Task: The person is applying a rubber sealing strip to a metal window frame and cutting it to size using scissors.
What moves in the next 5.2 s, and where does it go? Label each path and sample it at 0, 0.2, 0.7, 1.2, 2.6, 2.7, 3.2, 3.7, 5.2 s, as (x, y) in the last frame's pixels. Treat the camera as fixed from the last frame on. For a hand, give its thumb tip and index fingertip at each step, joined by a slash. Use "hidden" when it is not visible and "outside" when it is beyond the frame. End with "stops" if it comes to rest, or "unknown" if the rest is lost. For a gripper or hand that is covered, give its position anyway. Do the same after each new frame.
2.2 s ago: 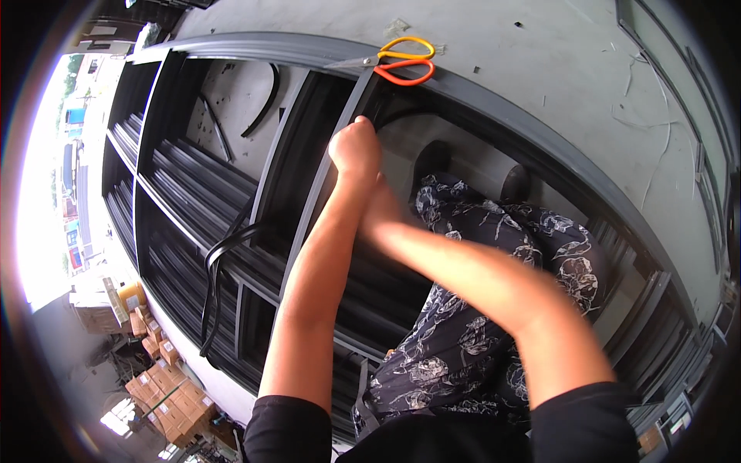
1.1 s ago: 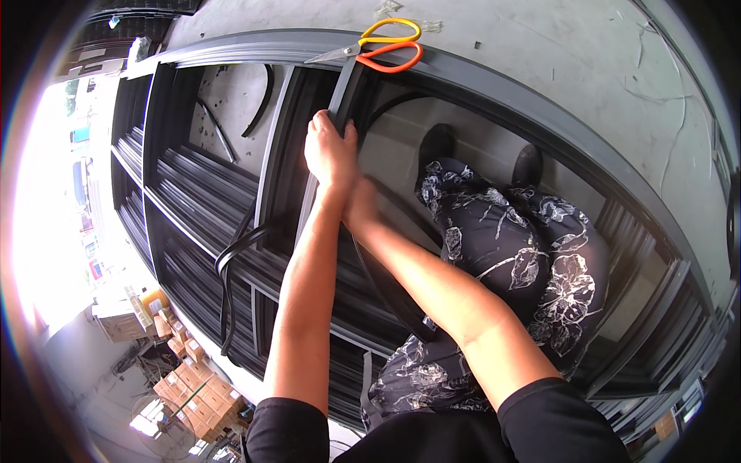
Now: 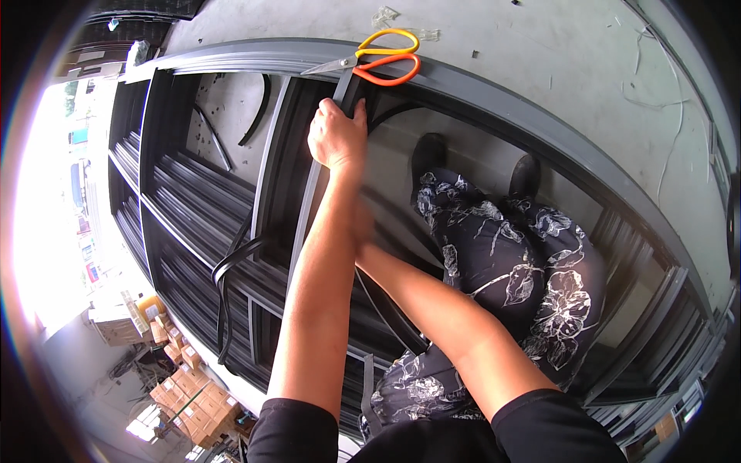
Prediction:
scissors with orange and yellow handles: (362, 61) (362, 61) (362, 61) (362, 61) (362, 61) (362, 61) (362, 61) (362, 61) (381, 31)
black rubber sealing strip: (359, 273) (352, 280) (353, 268) (328, 234) (350, 239) (380, 217) (356, 225) (356, 225) (334, 283)
left hand: (358, 104)/(328, 114) (351, 103)/(323, 115) (347, 133)/(320, 117) (330, 160)/(312, 147) (328, 198)/(302, 189) (340, 185)/(313, 176) (334, 178)/(306, 172) (345, 135)/(314, 132) (333, 298)/(339, 285)
right hand: (314, 206)/(317, 206) (311, 211)/(314, 209) (322, 200)/(333, 191) (334, 260)/(335, 255) (316, 269)/(318, 266) (323, 257)/(322, 248) (323, 267)/(318, 257) (308, 262)/(304, 259) (365, 79)/(355, 64)

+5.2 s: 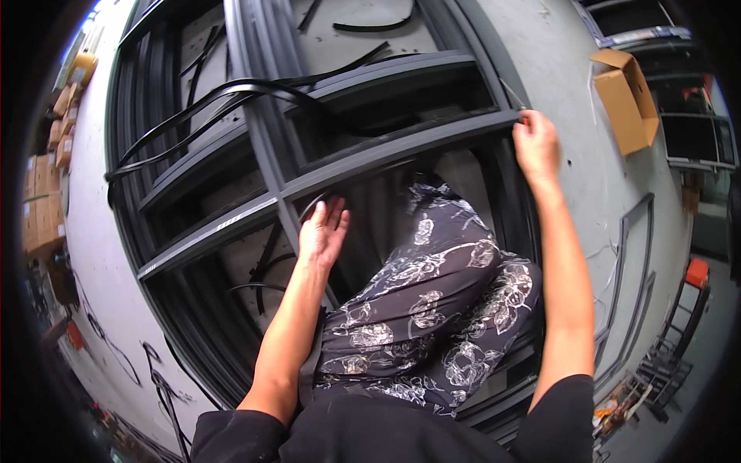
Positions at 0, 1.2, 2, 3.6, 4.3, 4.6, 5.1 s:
scissors with orange and yellow handles: (521, 108) (496, 160) (450, 203) (465, 209) (479, 195) (400, 209) (368, 239)
black rubber sealing strip: (330, 192) (348, 186) (351, 189) (439, 170) (365, 186) (337, 189) (361, 197)
left hand: (319, 202)/(328, 198) (308, 194)/(318, 187) (305, 191)/(329, 185) (430, 170)/(431, 171) (324, 174)/(331, 166) (287, 209)/(289, 198) (335, 223)/(317, 207)
right hand: (522, 127)/(523, 116) (484, 180)/(489, 162) (425, 232)/(431, 208) (456, 224)/(463, 214) (457, 207)/(468, 202) (389, 206)/(392, 221) (366, 231)/(363, 242)

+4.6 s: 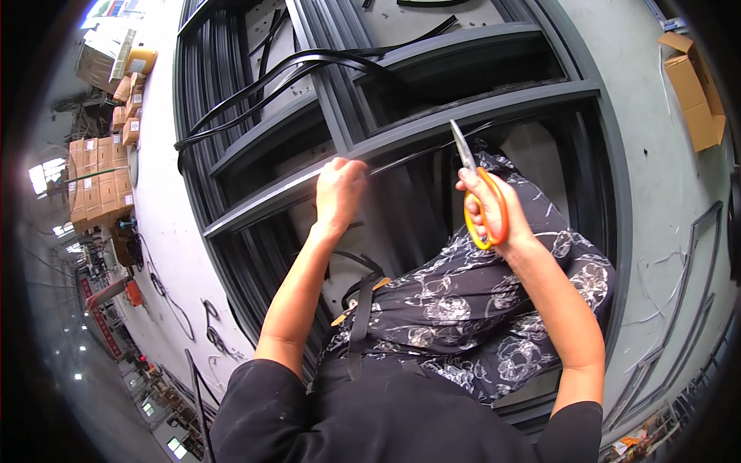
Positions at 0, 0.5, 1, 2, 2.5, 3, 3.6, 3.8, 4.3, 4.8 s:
scissors with orange and yellow handles: (476, 183) (447, 218) (441, 218) (398, 211) (397, 211) (397, 213) (418, 224) stops
black rubber sealing strip: (411, 157) (436, 167) (416, 145) (412, 147) (412, 146) (410, 147) (402, 160) (401, 161) stops
left hand: (359, 177)/(361, 165) (409, 192)/(391, 176) (380, 162)/(379, 152) (380, 159)/(377, 151) (380, 159)/(376, 149) (377, 160)/(374, 149) (372, 180)/(373, 171) stops
right hand: (465, 174)/(468, 192) (440, 201)/(436, 213) (426, 207)/(431, 214) (379, 206)/(390, 215) (377, 208)/(391, 212) (376, 209)/(388, 217) (402, 225)/(414, 241) stops

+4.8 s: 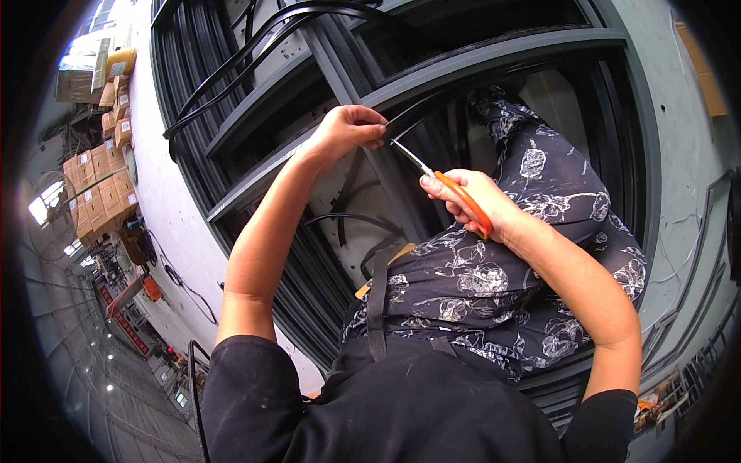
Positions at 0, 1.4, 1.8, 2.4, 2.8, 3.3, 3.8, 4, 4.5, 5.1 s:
scissors with orange and yellow handles: (440, 179) (440, 178) (439, 177) (462, 187) (569, 255) (569, 266) (566, 265) (565, 262) (557, 272) (533, 163)
black rubber sealing strip: (411, 116) (411, 111) (412, 112) (421, 116) (494, 131) (508, 135) (507, 135) (506, 132) (510, 133) (501, 131)
left hand: (385, 130)/(385, 125) (380, 126)/(381, 123) (382, 126)/(382, 123) (395, 134)/(394, 132) (499, 170)/(497, 167) (529, 181)/(524, 172) (522, 183)/(521, 174) (523, 180)/(522, 171) (518, 183)/(521, 176) (495, 170)/(503, 169)
right hand: (423, 180)/(437, 199) (424, 178)/(435, 200) (422, 176)/(435, 198) (440, 194)/(461, 208) (557, 259)/(549, 269) (556, 271)/(552, 272) (551, 269)/(548, 272) (548, 267)/(545, 272) (538, 277)/(537, 284) (508, 175)/(517, 160)

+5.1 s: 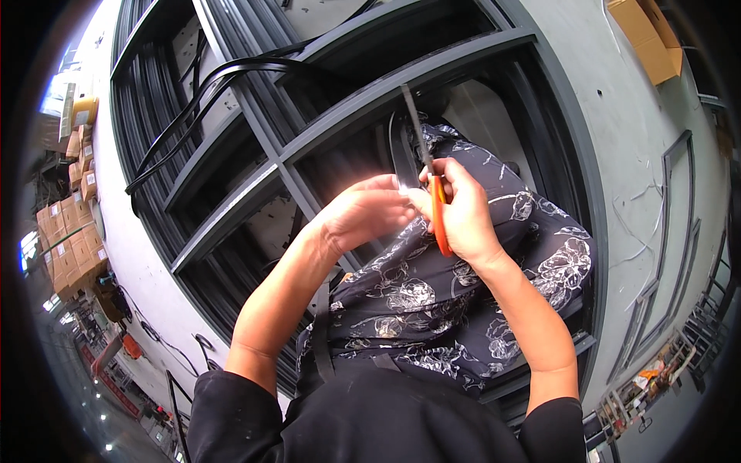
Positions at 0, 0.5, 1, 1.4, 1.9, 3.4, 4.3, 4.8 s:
scissors with orange and yellow handles: (433, 176) (428, 220) (550, 219) (519, 203) (549, 110) (533, 29) stops
black rubber sealing strip: (401, 153) (374, 152) (381, 149) (360, 145) (361, 135) (328, 161) (327, 153) (326, 159)
left hand: (402, 190)/(409, 187) (382, 177)/(387, 184) (377, 184)/(378, 194) (345, 174)/(335, 169) (334, 161)/(330, 162) (323, 184)/(320, 180) (317, 182)/(292, 167) (317, 175)/(295, 145)
right hand: (410, 192)/(421, 176) (403, 235)/(407, 212) (520, 233)/(532, 211) (499, 207)/(512, 184) (548, 125)/(549, 103) (340, 143)/(343, 144) (348, 137)/(350, 135) (337, 147)/(332, 150)

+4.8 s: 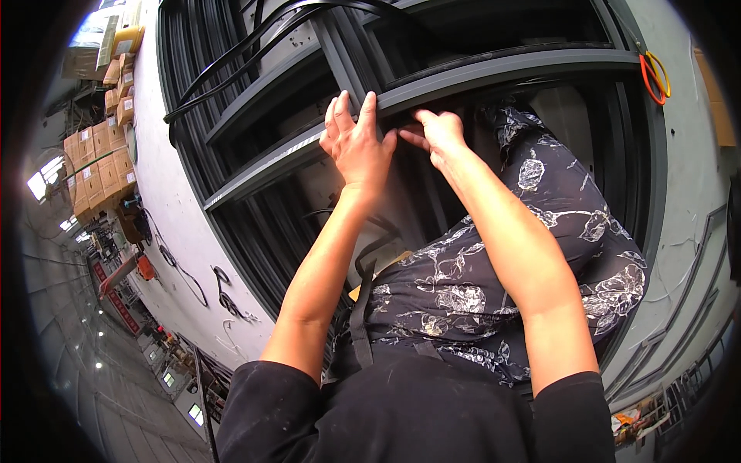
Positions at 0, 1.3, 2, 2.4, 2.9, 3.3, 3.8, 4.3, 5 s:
black rubber sealing strip: (404, 120) (407, 121) (401, 117) (395, 117) (393, 113) (415, 106) (418, 106) (420, 106) (424, 99)
left hand: (391, 135)/(374, 98) (393, 129)/(382, 97) (389, 123)/(380, 92) (381, 121)/(374, 95) (376, 118)/(373, 91) (390, 114)/(382, 90) (401, 116)/(390, 79) (402, 111)/(393, 71) (410, 110)/(398, 76)
right hand: (418, 110)/(411, 112) (421, 110)/(417, 117) (408, 110)/(403, 105) (401, 114)/(397, 113) (397, 113)/(391, 109) (431, 99)/(430, 97) (431, 99)/(427, 98) (429, 109)/(424, 117) (442, 100)/(436, 99)

